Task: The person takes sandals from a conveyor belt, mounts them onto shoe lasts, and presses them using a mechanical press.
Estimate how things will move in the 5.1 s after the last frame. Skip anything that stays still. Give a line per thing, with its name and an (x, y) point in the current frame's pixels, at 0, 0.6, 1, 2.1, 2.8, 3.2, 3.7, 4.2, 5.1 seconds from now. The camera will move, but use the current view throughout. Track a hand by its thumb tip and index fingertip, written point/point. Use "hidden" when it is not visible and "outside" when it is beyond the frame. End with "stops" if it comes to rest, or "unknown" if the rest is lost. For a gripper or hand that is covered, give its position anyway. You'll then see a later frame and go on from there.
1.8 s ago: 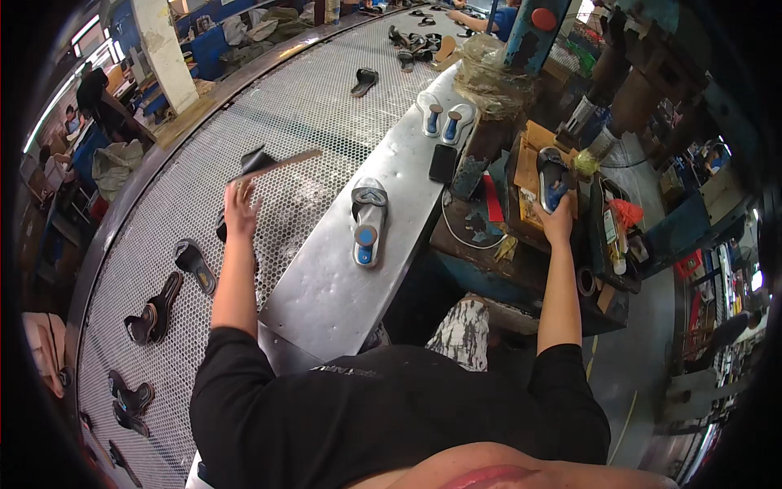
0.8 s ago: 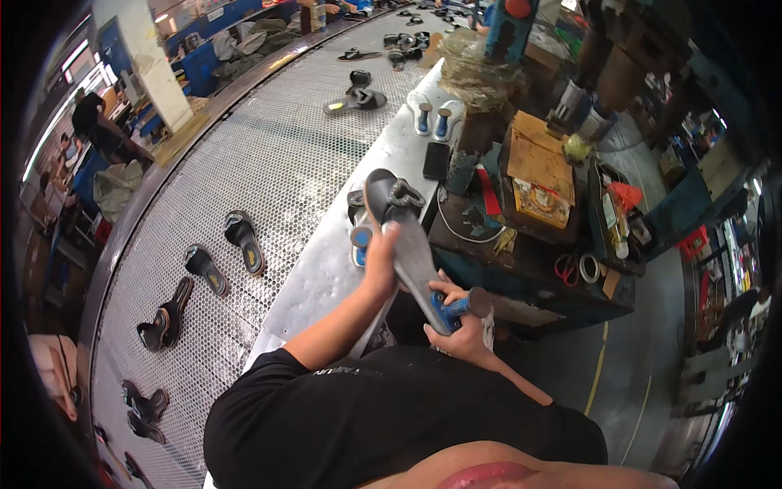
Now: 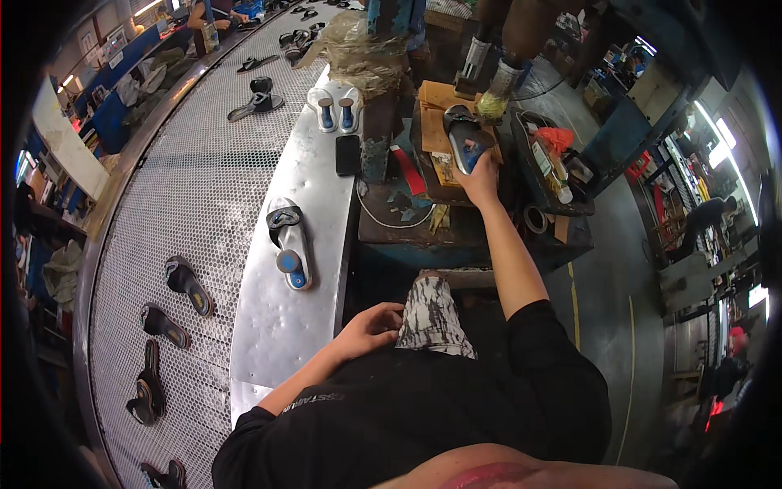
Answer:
grey shoe last with blue peg: (466, 143) (475, 145) (493, 134) (457, 190) (347, 225) (313, 243) stops
grey shoe last with blue peg: (290, 244) (290, 244) (290, 244) (290, 244) (290, 244) (324, 262) (343, 311) (453, 162) (479, 148)
black slide sandal: (463, 132) (473, 133) (490, 122) (457, 172) (344, 207) (325, 210) stops
black slide sandal: (286, 229) (286, 229) (286, 229) (286, 229) (286, 229) (320, 238) (233, 147) stops
black slide sandal: (188, 285) (188, 285) (188, 285) (218, 286) (261, 346) (300, 323) (317, 245) (446, 140) (483, 128)
left hand: (397, 337)/(405, 311) (396, 343)/(402, 321) (409, 336)/(414, 312) (238, 300)/(214, 288) (310, 352)/(299, 323) (333, 327)/(327, 304) (339, 248)/(342, 243) (404, 323)/(409, 296) (276, 281)/(265, 260)
right hand: (453, 169)/(477, 140) (463, 170)/(491, 144) (486, 157)/(512, 136) (450, 210)/(467, 188) (346, 283)/(362, 241) (341, 290)/(343, 255) (390, 334)/(394, 304) (441, 186)/(460, 155) (490, 150)/(507, 137)

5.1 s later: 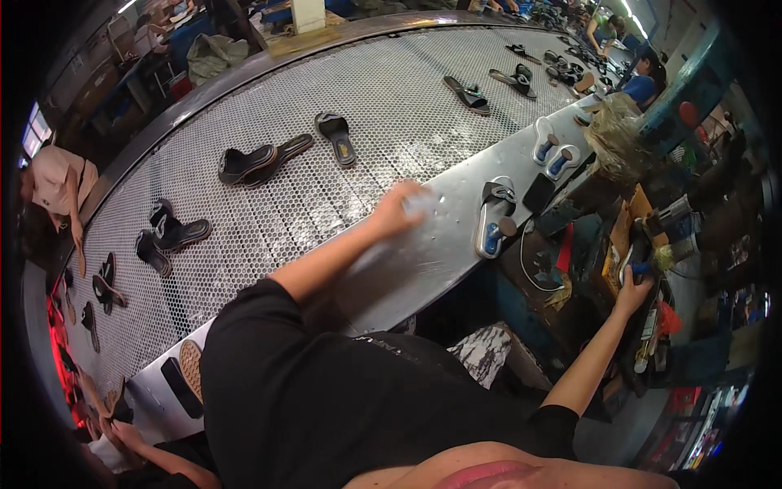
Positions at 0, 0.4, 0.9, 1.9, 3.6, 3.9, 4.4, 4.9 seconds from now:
grey shoe last with blue peg: (635, 257) (636, 252) (624, 246) (492, 285) (642, 255) (637, 253) (630, 252) (581, 270)
black slide sandal: (637, 247) (635, 241) (621, 235) (492, 101) stops
black slide sandal: (336, 138) (339, 144) (349, 150) (436, 187) (642, 245) (635, 242) (629, 241) (568, 256)
black slide sandal: (279, 158) (279, 158) (279, 158) (279, 158) (279, 158) (316, 144) (400, 147) (460, 243)
left hand: (421, 215)/(428, 192) (356, 175)/(343, 153) (355, 180)/(342, 153) (448, 202)/(453, 201) (444, 201)/(458, 179) (355, 152)/(336, 127) (403, 148)/(404, 124) (458, 288)/(468, 250)
right hand: (630, 265)/(644, 267) (627, 260)/(636, 257) (600, 258)/(625, 261) (462, 342)/(488, 325) (631, 262)/(648, 265) (632, 261)/(644, 259) (606, 263)/(633, 266) (548, 297)/(578, 286)

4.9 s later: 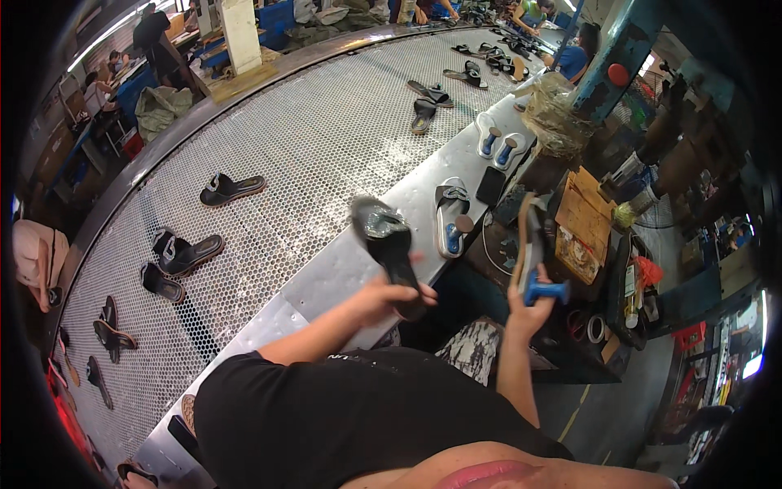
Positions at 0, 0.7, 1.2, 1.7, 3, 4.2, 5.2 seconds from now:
grey shoe last with blue peg: (451, 220) (451, 220) (451, 220) (451, 220) (451, 220) (526, 280) (601, 286)
grey shoe last with blue peg: (536, 254) (482, 262) (588, 219) (573, 206) (580, 219) (580, 219) (580, 207)
black slide sandal: (529, 242) (425, 99) stops
black slide sandal: (390, 254) (498, 243) (600, 208) (575, 192) (580, 207) (580, 207) (582, 199)
black slide sandal: (231, 188) (231, 188) (231, 188) (231, 188) (327, 160) (509, 248) (601, 270)
left hand: (414, 295)/(421, 258) (499, 295)/(490, 267) (471, 341)/(487, 326) (427, 330)/(442, 319) (293, 161)/(280, 116) (503, 292)/(498, 280) (574, 237)/(576, 210)
right hand: (513, 286)/(542, 270) (462, 327)/(494, 306) (570, 231)/(592, 221) (553, 223)/(582, 223) (477, 247)/(507, 224) (467, 341)/(499, 328) (550, 320)/(573, 318)

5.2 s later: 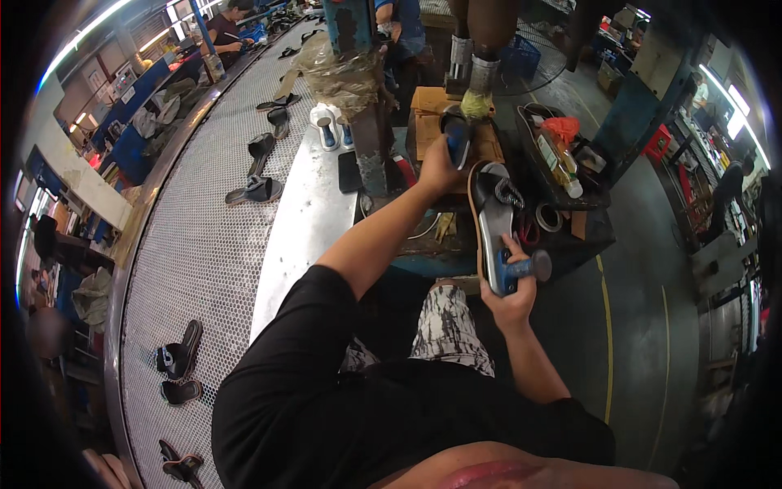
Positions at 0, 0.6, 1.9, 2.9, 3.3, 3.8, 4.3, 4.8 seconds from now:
grey shoe last with blue peg: (497, 232) (469, 150) (504, 122) (353, 307) (399, 261) (469, 143) (468, 140) (493, 142)
grey shoe last with blue peg: (456, 138) (296, 266) (303, 281) stops
black slide sandal: (455, 127) (291, 254) (297, 264) stops
black slide sandal: (494, 208) (467, 137) (500, 109) (220, 179) stops
black slide sandal: (182, 351) (182, 351) (197, 358) (245, 301) (373, 251) (462, 129) (459, 126) (479, 136)
left hand: (471, 171)/(455, 144) (319, 298)/(293, 275) (229, 333)/(222, 317) (265, 294)/(277, 280) (408, 300)/(400, 276) (423, 355)/(432, 336) (394, 351)/(402, 333) (327, 336)/(324, 319)
right hand: (484, 280)/(506, 264) (455, 178)/(474, 147) (496, 160)/(509, 137) (371, 380)/(370, 361) (404, 323)/(415, 296) (456, 172)/(472, 141) (454, 173)/(472, 142) (472, 176)/(500, 149)

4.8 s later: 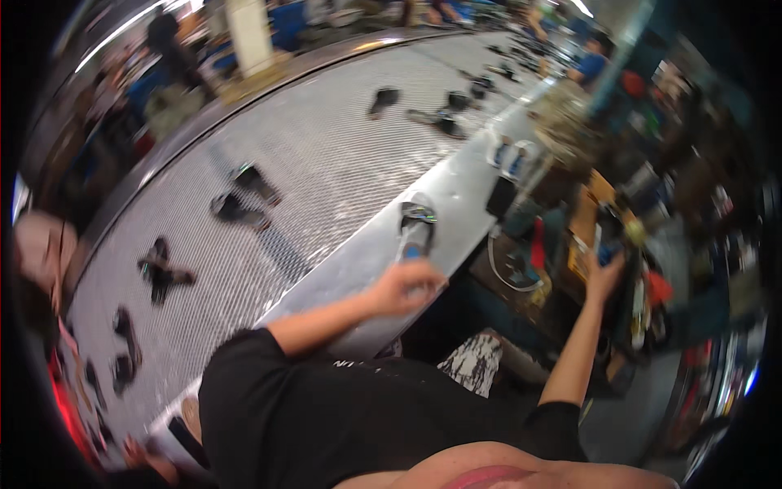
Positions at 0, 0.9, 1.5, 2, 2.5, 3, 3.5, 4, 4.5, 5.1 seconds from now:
grey shoe last with blue peg: (607, 237) (601, 242) (449, 236) (460, 226) stops
grey shoe last with blue peg: (415, 232) (415, 232) (415, 232) (390, 268) (394, 312) (479, 317) (620, 264) (611, 226) (614, 212) (617, 222)
black slide sandal: (417, 220) (417, 220) (417, 220) (403, 242) (412, 276) (410, 113) stops
black slide sandal: (607, 226) (601, 230) (449, 222) (460, 210) stops
black slide sandal: (254, 183) (312, 202) (316, 197) (306, 220) (255, 327) (408, 246) (645, 239) (617, 215) (613, 200) (617, 212)
black slide sandal: (240, 213) (240, 213) (240, 213) (240, 213) (240, 213) (240, 213) (240, 213) (240, 213) (263, 171) (313, 200)
left hand: (429, 297)/(442, 282) (315, 236)/(313, 213) (317, 227)/(304, 202) (319, 246)/(308, 221) (320, 344)/(324, 300) (415, 244)/(428, 244) (556, 324)/(560, 297) (469, 340)/(483, 327) (306, 182)/(286, 163) (310, 227)/(299, 206)
right hand: (591, 252)/(619, 247) (581, 256)/(606, 255) (438, 268)/(459, 245) (377, 319)/(406, 286) (392, 354)/(403, 324) (476, 380)/(502, 358) (594, 293)/(619, 275) (589, 239)/(614, 233) (598, 218)/(618, 221) (598, 238)/(616, 239)

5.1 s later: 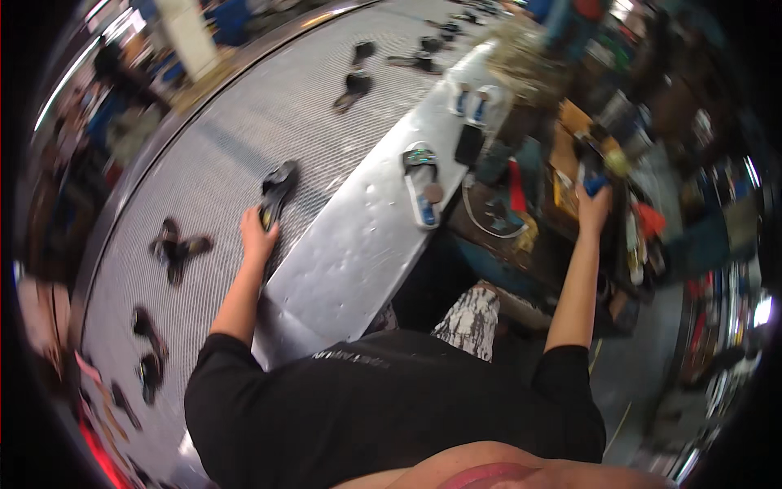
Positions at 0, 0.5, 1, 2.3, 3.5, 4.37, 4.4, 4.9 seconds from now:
grey shoe last with blue peg: (423, 187) (423, 187) (423, 187) (479, 215) (570, 176) (589, 171) (590, 171) (573, 187)
grey shoe last with blue peg: (591, 167) (577, 207) (390, 238) (370, 228) stops
black slide sandal: (590, 156) (578, 190) (331, 97) stops
black slide sandal: (277, 194) (332, 201) (312, 208) (394, 187) (576, 164) (584, 162) (587, 162) (573, 176)
black slide sandal: (181, 248) (181, 248) (181, 248) (181, 248) (181, 248) (202, 226) (203, 225) (288, 162)
left hand: (275, 224)/(260, 206) (332, 272)/(332, 253) (332, 221)/(342, 213) (422, 201)/(430, 184) (442, 322)/(454, 308) (233, 225)/(236, 201) (230, 226)/(234, 205) (298, 228)/(279, 166)
right hand: (573, 186)/(593, 185) (558, 227)/(581, 217) (399, 292)/(410, 262) (487, 275)/(509, 256) (556, 197)/(582, 181) (580, 192)/(596, 185) (579, 191)/(594, 184) (552, 204)/(579, 200)

